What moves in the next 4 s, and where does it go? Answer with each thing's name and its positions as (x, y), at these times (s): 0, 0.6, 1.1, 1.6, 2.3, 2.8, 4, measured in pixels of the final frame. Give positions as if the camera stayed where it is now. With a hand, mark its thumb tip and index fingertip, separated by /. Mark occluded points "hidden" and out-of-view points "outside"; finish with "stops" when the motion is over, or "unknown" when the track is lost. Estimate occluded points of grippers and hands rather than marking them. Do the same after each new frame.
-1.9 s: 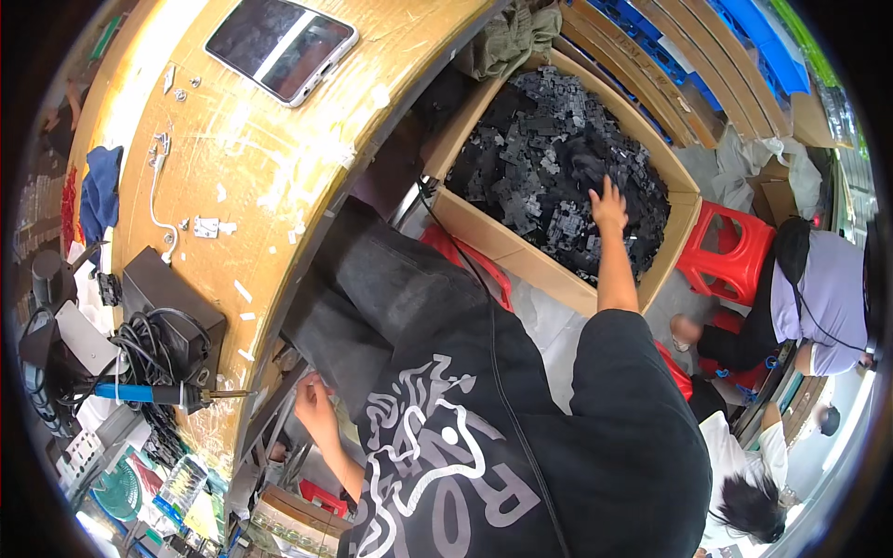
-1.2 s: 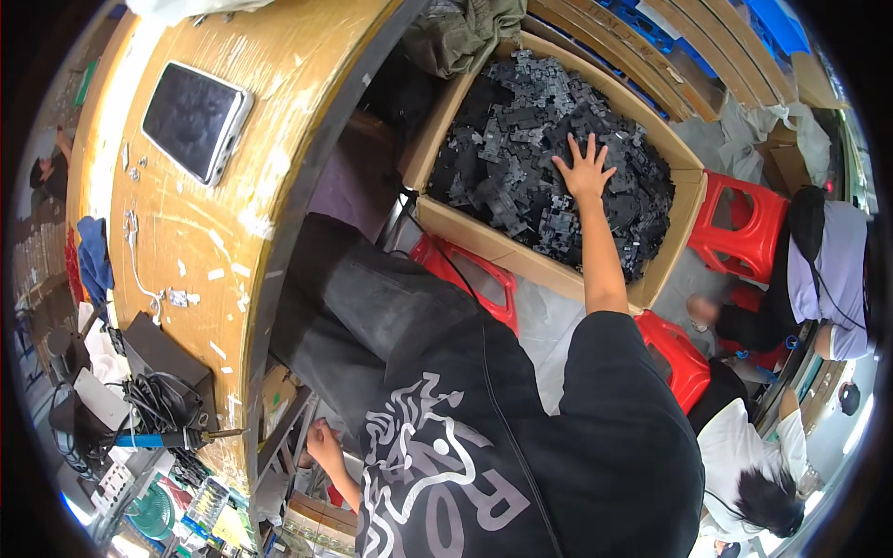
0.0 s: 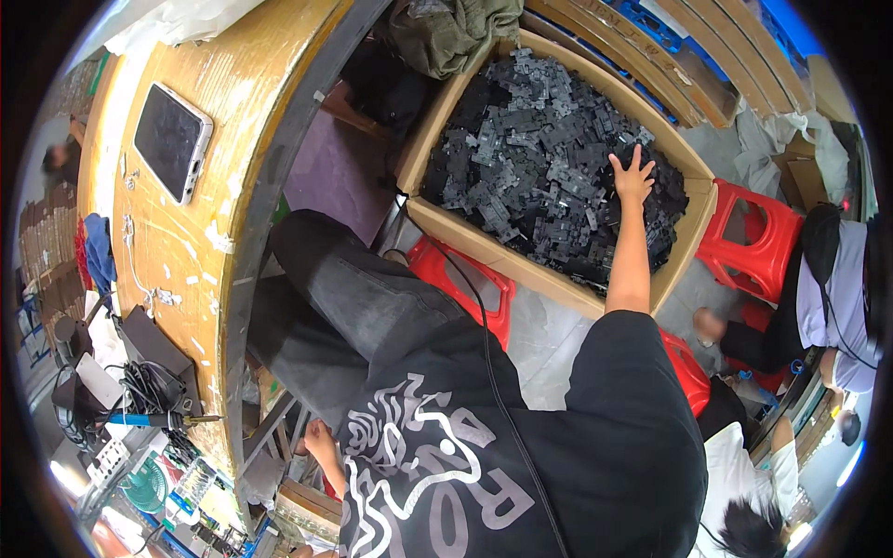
black plastic toy car chassis: hidden hidden hidden hidden (152, 416) (162, 402) (191, 445)
left hand: (318, 420)/(322, 420) (325, 420)/(327, 418) (276, 441)/(278, 435) (177, 444)/(170, 440) (157, 423)/(148, 421) (169, 417)/(157, 413) (198, 455)/(193, 446)
right hand: (615, 155)/(639, 147) (533, 209)/(552, 191) (540, 196)/(561, 178) (182, 151)/(173, 120) outside (124, 149)/(122, 145) (143, 87)/(137, 81)

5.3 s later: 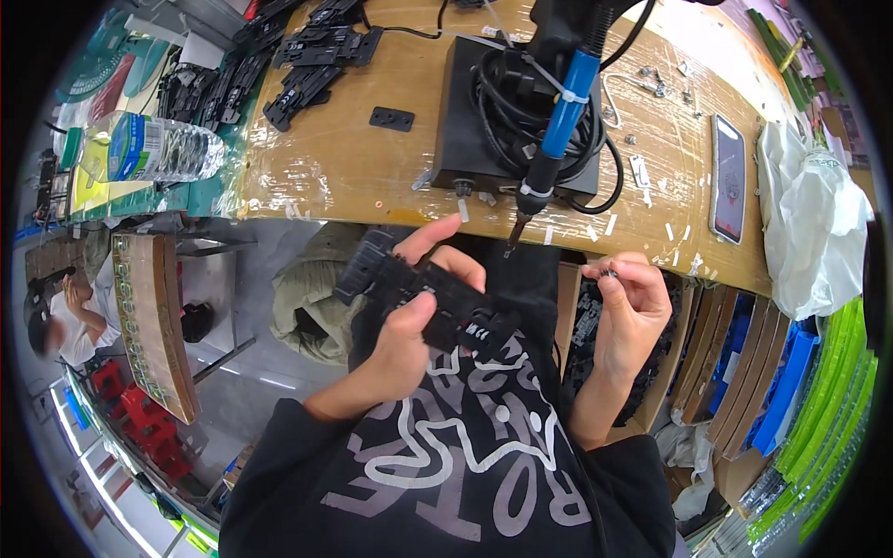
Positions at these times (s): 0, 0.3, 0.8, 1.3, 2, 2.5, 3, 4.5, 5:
black plastic toy car chassis: (427, 296) (441, 297) (436, 330) (448, 362) (457, 374) (459, 383) (455, 391) (478, 320) (480, 318)
small metal clip: (607, 273) (585, 296) (545, 316) (551, 326) (552, 332) (544, 340) hidden hidden hidden
left hand: (432, 293)/(449, 217) (460, 302)/(429, 212) (487, 341)/(423, 241) (498, 364)/(480, 311) (503, 372)/(480, 345) (501, 375)/(506, 332) (497, 354)/(514, 339) (493, 280)/(492, 265) (490, 277)/(491, 261)
right hand: (601, 278)/(617, 265) (578, 306)/(602, 295) (538, 323)/(560, 311) (549, 334)/(567, 321) (550, 339)/(570, 325) (540, 345)/(549, 323) (520, 354)/(521, 347) (512, 307)/(507, 294) (509, 305)/(504, 300)

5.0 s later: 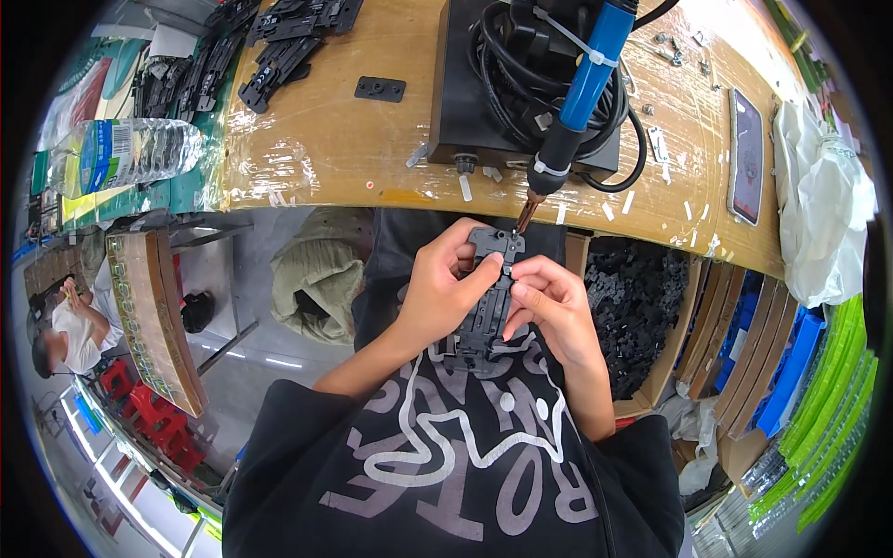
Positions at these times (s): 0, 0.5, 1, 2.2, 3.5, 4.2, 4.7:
black plastic toy car chassis: (275, 74) (275, 74) (275, 74) (275, 74) (259, 123) (310, 232) (452, 279)
left hand: (497, 259)/(498, 241) (499, 254)/(501, 229) (498, 252)/(507, 230) (272, 83)/(229, 57) (211, 135)/(205, 113) (266, 212)/(276, 187) (423, 255)/(404, 219)
right hand: (518, 288)/(512, 282) (517, 292)/(512, 289) (521, 295)/(519, 291) (668, 311)/(664, 308) (758, 88)/(757, 90) (757, 173)/(761, 178) (640, 268)/(654, 276)

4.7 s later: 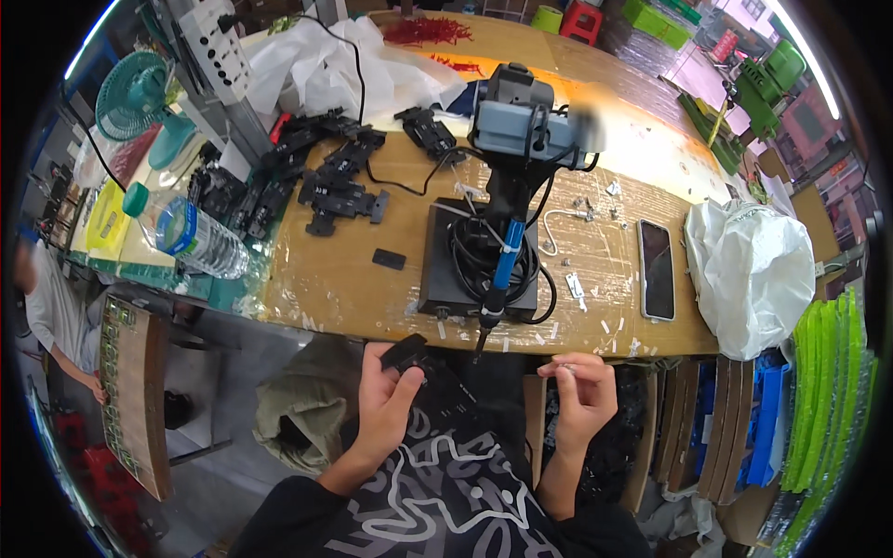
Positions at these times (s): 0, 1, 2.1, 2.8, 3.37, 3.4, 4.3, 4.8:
black plastic toy car chassis: (435, 386) (433, 368) (468, 411) (474, 416) (465, 425) (465, 425) (449, 448) (464, 417)
small metal clip: (562, 367) (516, 385) (510, 384) (502, 398) (491, 405) (490, 405) hidden hidden
left hand: (417, 369)/(404, 347) (430, 378)/(384, 341) (478, 427)/(477, 397) (476, 430)/(480, 399) (468, 433)/(480, 404) (467, 433)/(479, 405) (475, 398)/(483, 401) (469, 376)/(469, 375)
right hand: (563, 367)/(573, 370) (514, 393)/(527, 387) (509, 388)/(517, 376) (505, 403)/(516, 392) (501, 405)/(506, 395) (501, 405)/(505, 394) (494, 400)/(494, 388) (482, 412)/(482, 398)

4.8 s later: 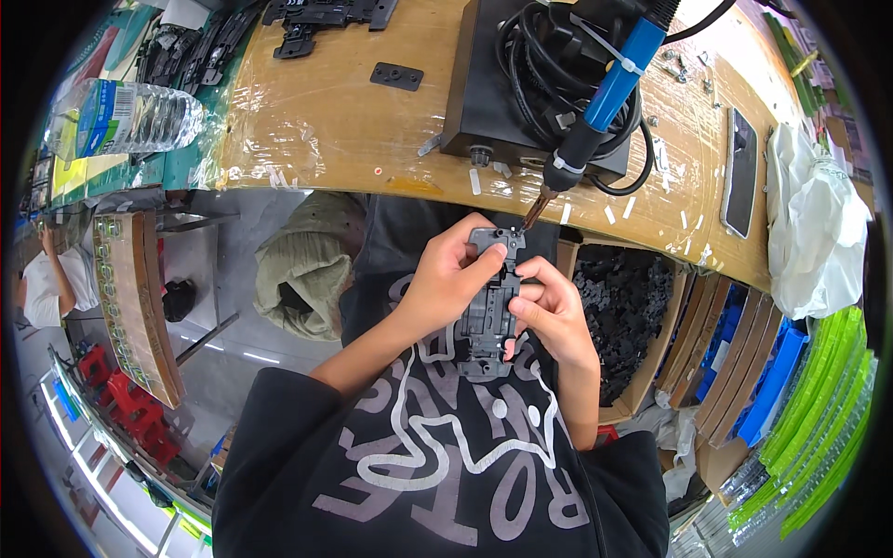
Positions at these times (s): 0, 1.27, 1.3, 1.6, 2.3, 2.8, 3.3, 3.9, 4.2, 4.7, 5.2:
black plastic toy car chassis: (490, 304) (495, 300) (495, 300) (495, 299) (496, 298) (495, 296) (492, 299) (496, 297) (496, 297) (492, 306) (548, 287)
left hand: (503, 249)/(502, 246) (506, 247)/(505, 238) (505, 246)/(505, 238) (507, 244)/(506, 236) (506, 243)/(508, 234) (502, 241)/(505, 230) (504, 247)/(504, 238) (507, 242)/(507, 236) (507, 241)/(509, 234) (502, 257)/(500, 253) (470, 260)/(471, 237)
right hand: (515, 301)/(516, 279) (521, 295)/(522, 274) (522, 294)/(522, 273) (522, 292)/(521, 273) (526, 288)/(523, 270) (525, 287)/(522, 269) (520, 293)/(519, 273) (525, 289)/(523, 273) (524, 288)/(521, 273) (519, 302)/(517, 284) (565, 281)/(567, 271)

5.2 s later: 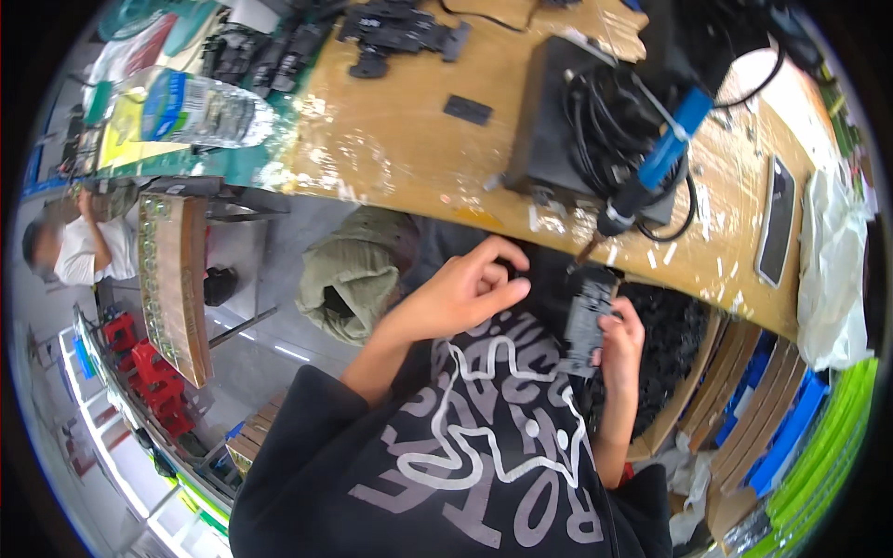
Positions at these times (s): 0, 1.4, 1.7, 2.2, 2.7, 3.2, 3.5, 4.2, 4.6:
black plastic toy car chassis: (405, 31) (330, 148) (373, 225) (456, 281) (494, 303) (506, 337) (513, 358) (532, 392) (502, 379)
left hand: (519, 290)/(522, 268) (311, 129)/(307, 95) (339, 206)/(420, 162) (410, 260)/(496, 197) (517, 323)/(505, 220) (520, 367)/(518, 277) (522, 389)/(525, 326) (547, 346)/(560, 330) (541, 358)/(558, 344)
right hand: (603, 317)/(607, 307) (799, 194)/(802, 186) (805, 188)/(807, 176) (776, 243)/(778, 233) (584, 345)/(606, 333) (587, 345)/(598, 331) (591, 341)/(602, 328) (617, 342)/(624, 340) (568, 344)/(575, 335)

